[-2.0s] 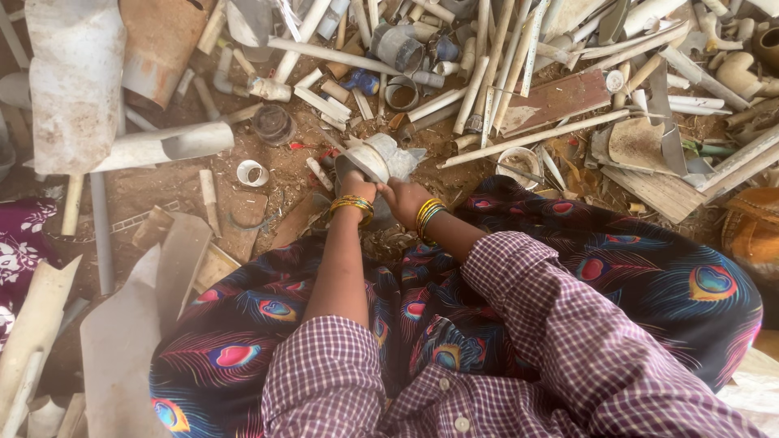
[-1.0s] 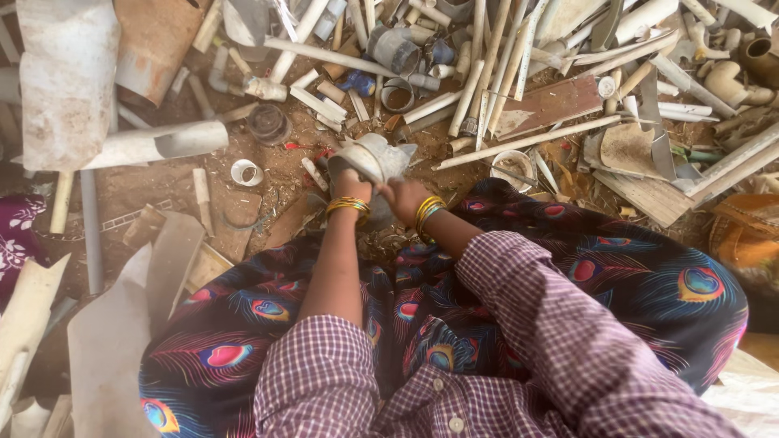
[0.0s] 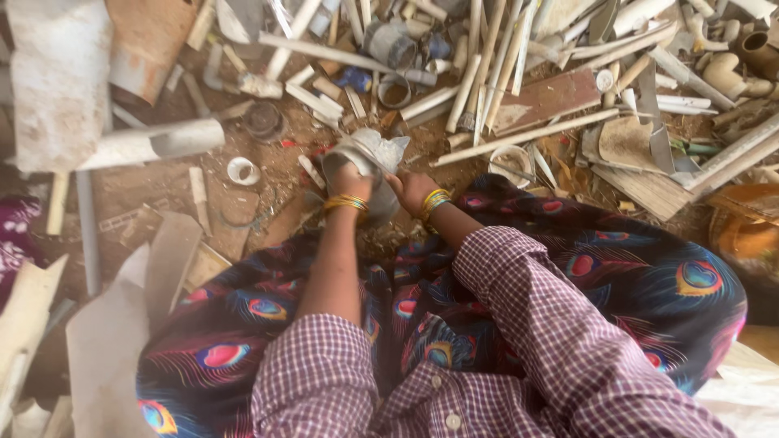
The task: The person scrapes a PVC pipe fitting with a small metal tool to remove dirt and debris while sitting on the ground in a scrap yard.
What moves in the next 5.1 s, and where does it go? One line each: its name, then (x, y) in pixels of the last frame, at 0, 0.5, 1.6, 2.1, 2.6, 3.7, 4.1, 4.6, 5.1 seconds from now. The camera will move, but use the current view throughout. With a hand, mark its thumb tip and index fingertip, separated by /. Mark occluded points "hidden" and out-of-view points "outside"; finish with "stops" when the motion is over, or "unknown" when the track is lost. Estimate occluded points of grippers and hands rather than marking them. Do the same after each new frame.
large broken whitish PVC pipe fitting: (365, 157) (365, 158) (359, 160) (363, 156) (361, 161) (330, 64) (322, 57) (343, 39) (306, 26)
long knife with blue-green handle: (368, 161) (345, 156) (365, 168) (373, 183) (374, 174) (396, 114) (385, 102) (379, 75) (370, 43)
left hand: (370, 173)/(358, 169) (368, 184)/(365, 181) (373, 180)/(368, 177) (371, 177)/(364, 175) (377, 177)/(368, 176) (322, 92)/(322, 103) (284, 68)/(292, 62) (279, 45)/(295, 43) (284, 42)/(298, 54)
right hand: (386, 184)/(397, 187) (371, 180)/(384, 194) (384, 177)/(396, 190) (381, 182)/(390, 194) (388, 173)/(401, 188) (402, 128)/(407, 121) (380, 120)/(385, 112) (381, 86)/(393, 86) (379, 85)/(398, 95)

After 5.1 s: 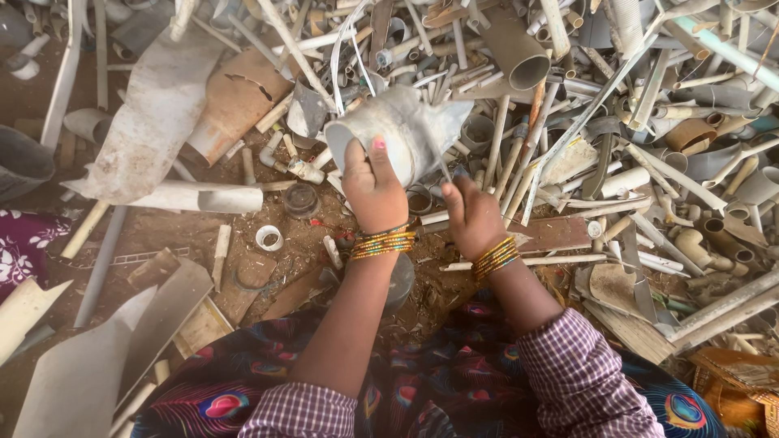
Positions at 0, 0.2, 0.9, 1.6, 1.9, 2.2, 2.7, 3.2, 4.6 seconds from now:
large broken whitish PVC pipe fitting: (394, 135) (393, 143) (407, 155) (406, 158) (403, 148) (402, 149) (405, 144) (405, 139) (404, 152)
long knife with blue-green handle: (436, 156) (416, 162) (434, 146) (450, 145) (447, 129) (448, 136) (450, 137) (410, 162) (415, 182)
left hand: (375, 143)/(380, 153) (375, 143)/(381, 160) (368, 147)/(377, 151) (380, 157)/(387, 166) (384, 153)/(388, 169) (384, 152)/(386, 165) (387, 150)/(391, 158) (381, 152)/(388, 159) (379, 171)/(379, 167)
right hand: (439, 189)/(446, 200) (432, 193)/(442, 196) (455, 181)/(458, 194) (457, 185)/(460, 188) (459, 184)/(461, 186) (457, 182)/(451, 198) (445, 188)/(456, 191) (430, 199)/(440, 196) (416, 204)/(431, 204)

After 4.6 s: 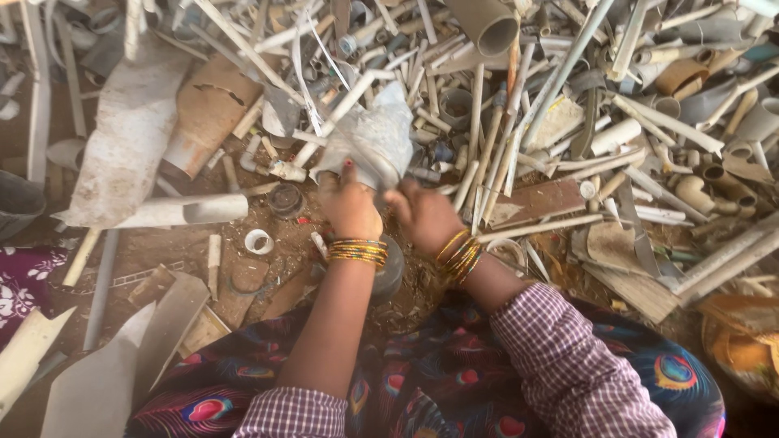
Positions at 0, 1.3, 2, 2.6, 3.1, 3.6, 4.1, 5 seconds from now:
large broken whitish PVC pipe fitting: (369, 141) (362, 138) (361, 136) (366, 136) (392, 152) (377, 148) (367, 147) (375, 180)
long knife with blue-green handle: (382, 170) (377, 179) (378, 164) (388, 122) (468, 111) (390, 142) (391, 154) (408, 160)
left hand: (346, 164)/(346, 160) (340, 155)/(340, 159) (373, 159)/(371, 156) (384, 167)/(379, 154) (402, 173)/(405, 154) (389, 164)/(388, 144) (381, 167)/(376, 133) (372, 187)/(375, 170)
right hand: (384, 193)/(403, 191) (386, 193)/(398, 197) (396, 182)/(403, 191) (413, 161)/(410, 177) (444, 147)/(444, 156) (413, 167)/(414, 182) (402, 171)/(407, 193) (413, 180)/(415, 182)

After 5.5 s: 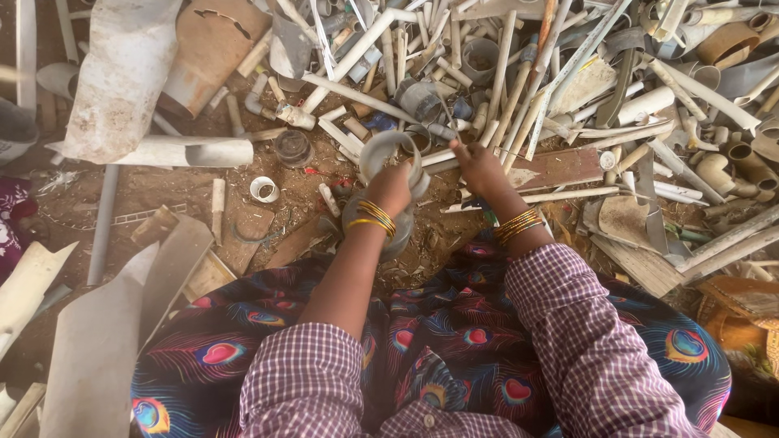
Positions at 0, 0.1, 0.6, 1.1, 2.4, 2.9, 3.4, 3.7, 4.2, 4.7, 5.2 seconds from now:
large broken whitish PVC pipe fitting: (393, 164) (391, 168) (383, 204) (388, 182) (155, 242) hidden hidden hidden hidden hidden hidden
long knife with blue-green handle: (450, 122) (447, 132) (437, 150) (421, 157) (451, 194) (456, 199) (442, 140) (440, 119) (428, 132) (412, 215) (412, 231)
small gray pipe fitting with white patch: (420, 100) (420, 100) (420, 100) (420, 100) (420, 100) (420, 100) (420, 100) (420, 100) (393, 93) (359, 205) (366, 217)
left hand: (404, 181)/(406, 180) (406, 194)/(405, 195) (399, 235)/(394, 223) (401, 206)/(400, 215) (189, 148)/(188, 143) (283, 249)/(277, 226) (332, 247)/(340, 234) (308, 254)/(321, 224) (320, 234)/(322, 204) (328, 163)/(316, 163) (346, 228)/(335, 216)
right hand: (452, 143)/(464, 161) (447, 157)/(462, 163) (444, 184)/(451, 178) (437, 198)/(442, 188) (465, 218)/(472, 220) (466, 214)/(471, 212) (452, 165)/(457, 160) (450, 139)/(453, 135) (430, 150)/(432, 140) (426, 225)/(422, 212) (424, 247)/(425, 234)

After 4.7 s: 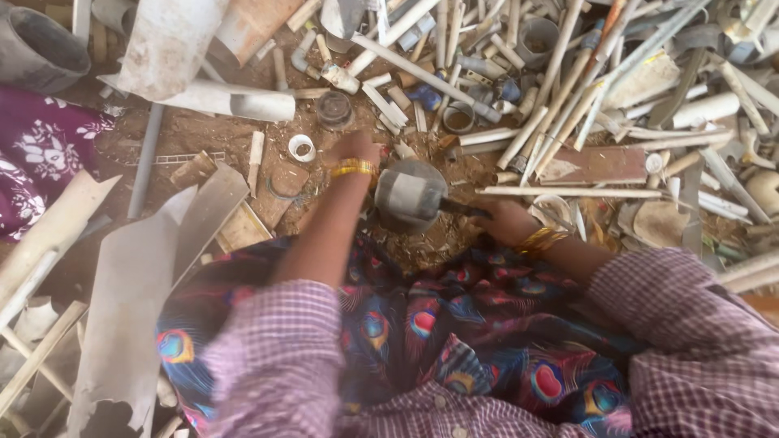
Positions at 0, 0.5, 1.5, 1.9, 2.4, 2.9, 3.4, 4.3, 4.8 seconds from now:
long knife with blue-green handle: (460, 208) (458, 224) (415, 209) (408, 189) (406, 186) (412, 202) (413, 204) (404, 184) (408, 191)
small gray pipe fitting with white patch: (409, 195) (411, 207) (389, 189) (385, 180) (385, 177) (385, 193) (380, 190) (388, 185) (382, 191)
left hand: (379, 151)/(366, 150) (389, 217)/(377, 204) (390, 186)/(382, 187) (398, 189)/(386, 186) (393, 189)/(384, 181) (384, 210)/(384, 194) (380, 211)/(376, 192) (388, 201)/(380, 188) (386, 205)/(382, 189)
right hand: (475, 220)/(471, 205) (470, 241)/(471, 229) (412, 239)/(421, 228) (401, 225)/(419, 204) (414, 226)/(418, 215) (419, 230)/(422, 225) (409, 237)/(415, 226) (416, 238)/(422, 228) (414, 234)/(423, 224)

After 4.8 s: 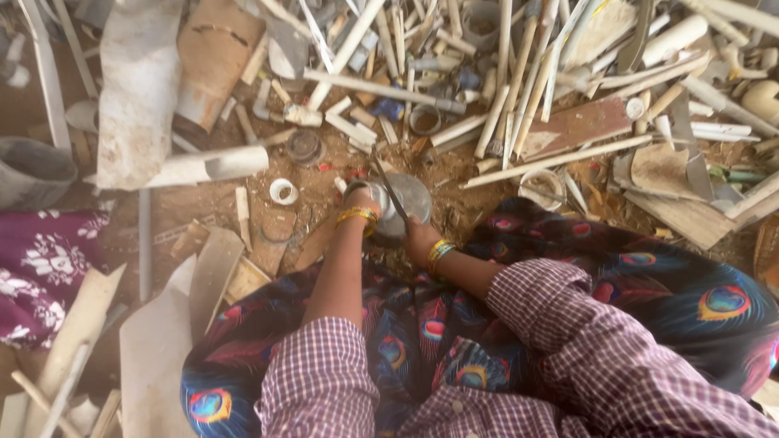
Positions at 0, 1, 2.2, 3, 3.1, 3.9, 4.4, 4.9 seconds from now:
long knife with blue-green handle: (391, 193) (391, 186) (399, 200) (395, 195) (411, 196) (391, 193) (405, 200) (404, 191)
small gray pipe fitting with white patch: (370, 198) (380, 196) (380, 195) (381, 185) (380, 190) (379, 184) (380, 194) (381, 194)
left hand: (374, 212)/(368, 197) (376, 207)/(372, 200) (380, 206)/(373, 202) (383, 198)/(370, 194) (382, 197)/(368, 190) (381, 195)/(370, 192) (382, 203)/(374, 196) (380, 203)/(371, 198)
right hand: (406, 232)/(412, 221) (412, 227)/(416, 218) (407, 230)/(412, 217) (414, 214)/(414, 225) (415, 213)/(414, 228) (411, 226)/(412, 220) (407, 224)/(413, 219) (403, 227)/(410, 223)

